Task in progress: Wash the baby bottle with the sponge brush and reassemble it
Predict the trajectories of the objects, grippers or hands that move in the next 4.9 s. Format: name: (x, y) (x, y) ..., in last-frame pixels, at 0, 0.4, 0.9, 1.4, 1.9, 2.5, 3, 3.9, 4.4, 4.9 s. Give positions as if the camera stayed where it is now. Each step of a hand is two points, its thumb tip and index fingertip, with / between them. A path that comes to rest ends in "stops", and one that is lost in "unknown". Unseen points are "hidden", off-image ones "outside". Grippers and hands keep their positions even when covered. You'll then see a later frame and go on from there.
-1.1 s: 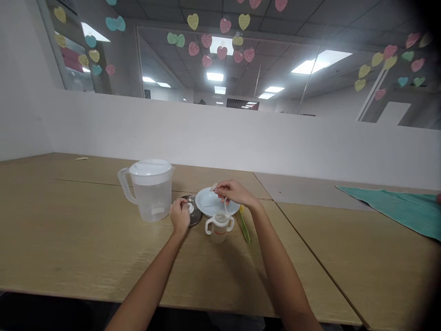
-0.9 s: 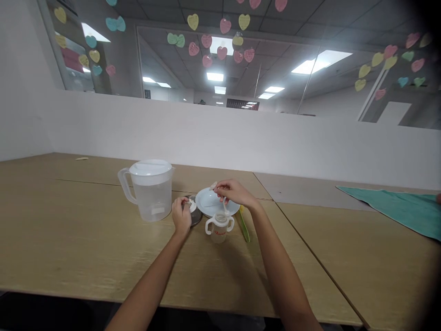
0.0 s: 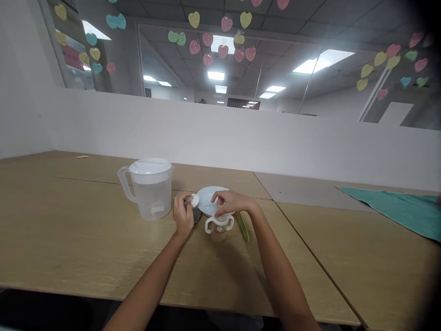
white bottle collar ring: (195, 200) (205, 205) (200, 202) (208, 199) (209, 202) (224, 196) (220, 212) (221, 215) stops
clear silicone bottle nipple: (219, 202) (210, 200) (198, 198) (203, 199) (207, 201) (223, 193) (220, 205) (221, 208) (221, 207) hidden
left hand: (188, 200)/(191, 196) (201, 207)/(204, 198) (195, 196)/(196, 193) (202, 206)/(207, 207) (196, 202)/(194, 197) (219, 221)/(217, 205) (224, 225)/(219, 211) stops
right hand: (217, 218)/(213, 203) (203, 209)/(200, 203) (201, 204)/(194, 197) (206, 199)/(202, 188) (205, 208)/(208, 205) (216, 199)/(222, 196) (217, 207)/(222, 209) (224, 209)/(216, 204) (217, 212)/(216, 199) (214, 214)/(217, 196)

